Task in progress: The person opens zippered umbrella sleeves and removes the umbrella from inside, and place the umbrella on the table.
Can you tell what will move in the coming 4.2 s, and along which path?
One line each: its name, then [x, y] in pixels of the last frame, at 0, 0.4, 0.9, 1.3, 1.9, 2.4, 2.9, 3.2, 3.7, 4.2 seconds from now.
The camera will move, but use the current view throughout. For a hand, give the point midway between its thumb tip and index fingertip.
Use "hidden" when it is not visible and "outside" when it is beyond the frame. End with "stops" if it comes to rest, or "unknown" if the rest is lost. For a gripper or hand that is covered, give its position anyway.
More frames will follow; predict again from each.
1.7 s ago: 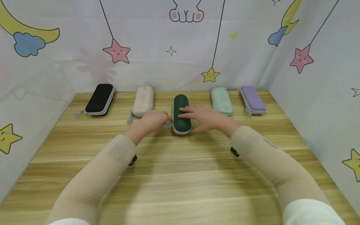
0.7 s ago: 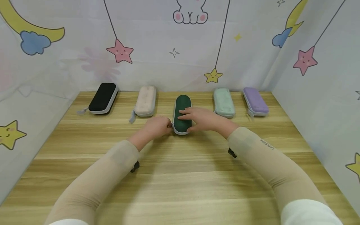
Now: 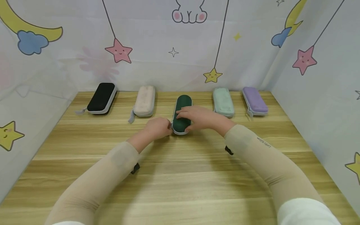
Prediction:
left hand: [165, 131] [163, 133] [161, 133] [162, 134] [161, 129] [158, 123] [158, 119] [158, 119] [158, 121] [157, 122]
right hand: [178, 125] [175, 125] [175, 122] [187, 110] [191, 112] [191, 114] stops

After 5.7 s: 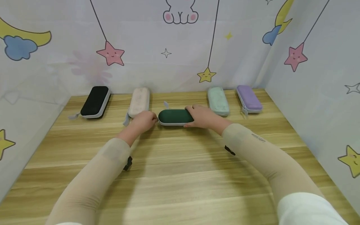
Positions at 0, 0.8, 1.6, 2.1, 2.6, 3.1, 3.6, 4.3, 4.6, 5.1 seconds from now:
left hand: [154, 120] [153, 124] [154, 126] [155, 126] [156, 125] [156, 121] [167, 121] [170, 124] [168, 125] [166, 132]
right hand: [182, 117] [182, 118] [161, 121] [165, 116] [189, 115] [191, 115] [189, 117] [181, 121] [180, 124] [176, 123]

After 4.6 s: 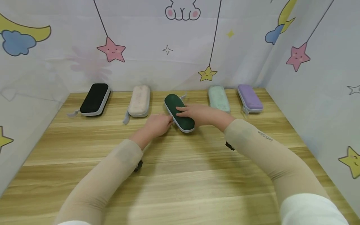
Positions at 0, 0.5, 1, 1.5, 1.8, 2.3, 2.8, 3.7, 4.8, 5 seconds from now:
left hand: [169, 124] [167, 130] [175, 135] [169, 121] [170, 106] [174, 106] [173, 108] [171, 109] [171, 112] [171, 112]
right hand: [181, 122] [177, 122] [174, 122] [176, 125] [176, 129] [178, 135] [183, 134] [185, 130] [183, 108] [183, 108]

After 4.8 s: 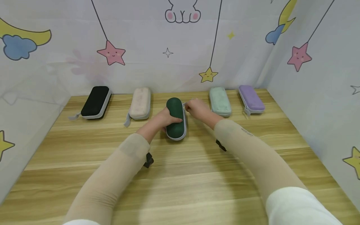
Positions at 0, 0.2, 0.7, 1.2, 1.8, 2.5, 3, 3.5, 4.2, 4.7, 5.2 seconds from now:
dark green zippered umbrella case: [176, 119] [176, 119] [178, 119] [179, 119] [180, 119] [180, 119] [180, 118] [180, 118] [179, 116] [176, 115] [171, 112]
dark green folded umbrella: hidden hidden hidden hidden [176, 122] [177, 120] [177, 119] [177, 120] [173, 116] [180, 103] [197, 97]
left hand: [172, 114] [172, 114] [166, 114] [167, 117] [167, 121] [166, 122] [166, 123] [166, 126] [164, 121] [162, 119] [156, 117]
right hand: [184, 109] [184, 109] [174, 110] [170, 117] [174, 123] [174, 120] [172, 123] [171, 117] [169, 113] [177, 98] [194, 92]

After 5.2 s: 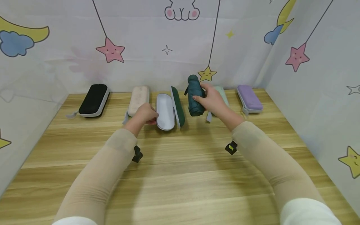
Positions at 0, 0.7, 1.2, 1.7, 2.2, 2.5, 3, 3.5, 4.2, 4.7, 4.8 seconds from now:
dark green zippered umbrella case: [169, 111] [169, 110] [170, 110] [170, 102] stops
dark green folded umbrella: [195, 96] [188, 111] [187, 110] [186, 102] stops
mint green zippered umbrella case: [218, 101] [218, 101] [218, 101] [218, 101] [218, 101] [218, 101] [218, 101] [218, 101] [218, 102] [214, 111] [213, 113]
left hand: [155, 116] [155, 114] [156, 115] [157, 108] [158, 104] [158, 104] [156, 102] [162, 98] [189, 123] [189, 133] [190, 134]
right hand: [193, 91] [185, 105] [183, 114] [183, 107] [182, 104] [182, 105] [189, 104] [213, 107] [213, 107] [208, 115] [207, 116]

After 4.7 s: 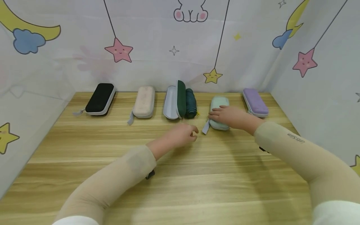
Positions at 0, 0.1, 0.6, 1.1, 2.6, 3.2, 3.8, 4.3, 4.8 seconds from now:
mint green zippered umbrella case: [219, 114] [218, 115] [215, 121] [212, 125] [212, 135] [213, 137] [215, 143] [212, 143] [211, 143]
left hand: [194, 134] [195, 136] [196, 137] [192, 137] [186, 146] [185, 147] [190, 148] stops
right hand: [213, 117] [212, 118] [210, 126] [206, 133] [206, 137] [207, 136] [206, 140] [204, 137] [209, 149]

